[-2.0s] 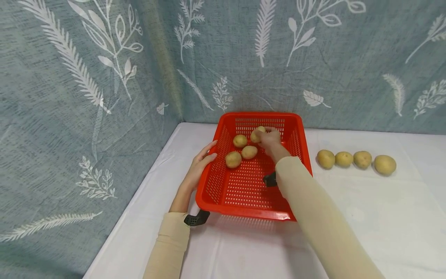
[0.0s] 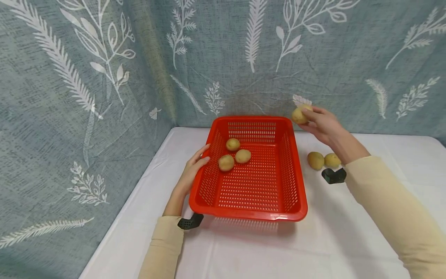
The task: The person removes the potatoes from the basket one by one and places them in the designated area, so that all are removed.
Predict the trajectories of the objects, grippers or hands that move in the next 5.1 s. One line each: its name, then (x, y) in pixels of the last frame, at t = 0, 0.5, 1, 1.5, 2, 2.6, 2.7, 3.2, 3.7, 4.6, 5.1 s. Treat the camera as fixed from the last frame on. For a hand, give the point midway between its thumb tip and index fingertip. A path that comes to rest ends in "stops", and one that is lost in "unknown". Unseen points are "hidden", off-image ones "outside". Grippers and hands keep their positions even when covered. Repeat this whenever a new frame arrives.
yellow potato: (302, 115) (312, 130) (316, 149) (315, 164) (315, 173) (316, 180) (317, 181) (318, 181) stops
right hand: (294, 108) (304, 124) (306, 142) (307, 156) (303, 164) (303, 173) (303, 173) (304, 172) (306, 169) (322, 144) (329, 129)

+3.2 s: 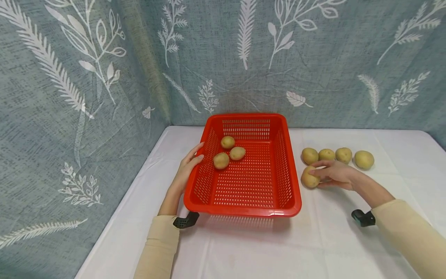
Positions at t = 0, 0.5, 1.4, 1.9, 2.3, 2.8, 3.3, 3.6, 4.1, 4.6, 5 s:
right hand: (298, 169) (301, 166) (315, 140) (322, 125) (317, 115) (305, 108) (294, 106) (284, 107) (267, 110) (263, 108) (255, 107)

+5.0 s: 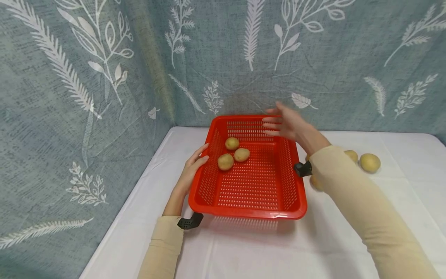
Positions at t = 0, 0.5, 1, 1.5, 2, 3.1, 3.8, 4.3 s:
yellow potato: (242, 155) (242, 155) (242, 155) (242, 155) (242, 155) (241, 154) (247, 148) (252, 134)
right hand: (260, 108) (250, 114) (249, 124) (245, 133) (240, 141) (230, 150) (236, 144) (241, 129)

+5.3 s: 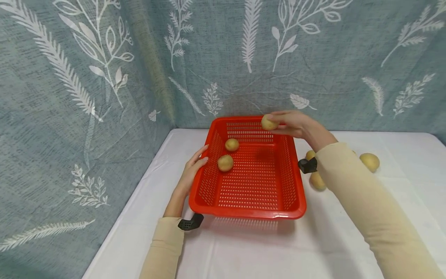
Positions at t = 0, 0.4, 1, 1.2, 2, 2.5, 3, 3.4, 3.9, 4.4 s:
yellow potato: (270, 122) (281, 122) (309, 132) (316, 137) (333, 158) (337, 171) (338, 176) stops
right hand: (260, 117) (271, 116) (297, 127) (306, 131) (323, 151) (325, 163) (324, 168) (324, 169) (332, 159) (327, 136)

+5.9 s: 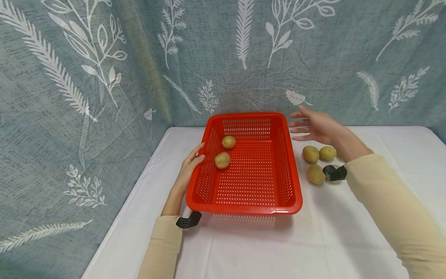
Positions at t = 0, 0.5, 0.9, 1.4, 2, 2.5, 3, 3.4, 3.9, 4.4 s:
right hand: (283, 112) (264, 113) (251, 114) (241, 118) (232, 123) (227, 129) (224, 134) (221, 139) (213, 146) (209, 153)

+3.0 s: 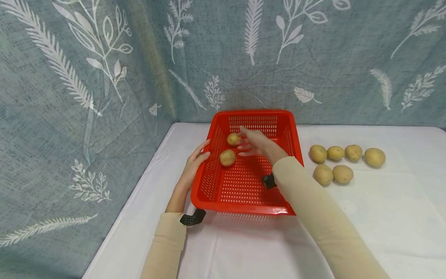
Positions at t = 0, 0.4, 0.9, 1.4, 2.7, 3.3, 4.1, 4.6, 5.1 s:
yellow potato: (227, 157) (227, 157) (227, 157) (228, 157) (228, 158) (229, 157) (236, 141) (244, 131) (255, 123)
right hand: (229, 132) (227, 137) (218, 144) (214, 150) (214, 154) (216, 153) (224, 137) (231, 126) (243, 118)

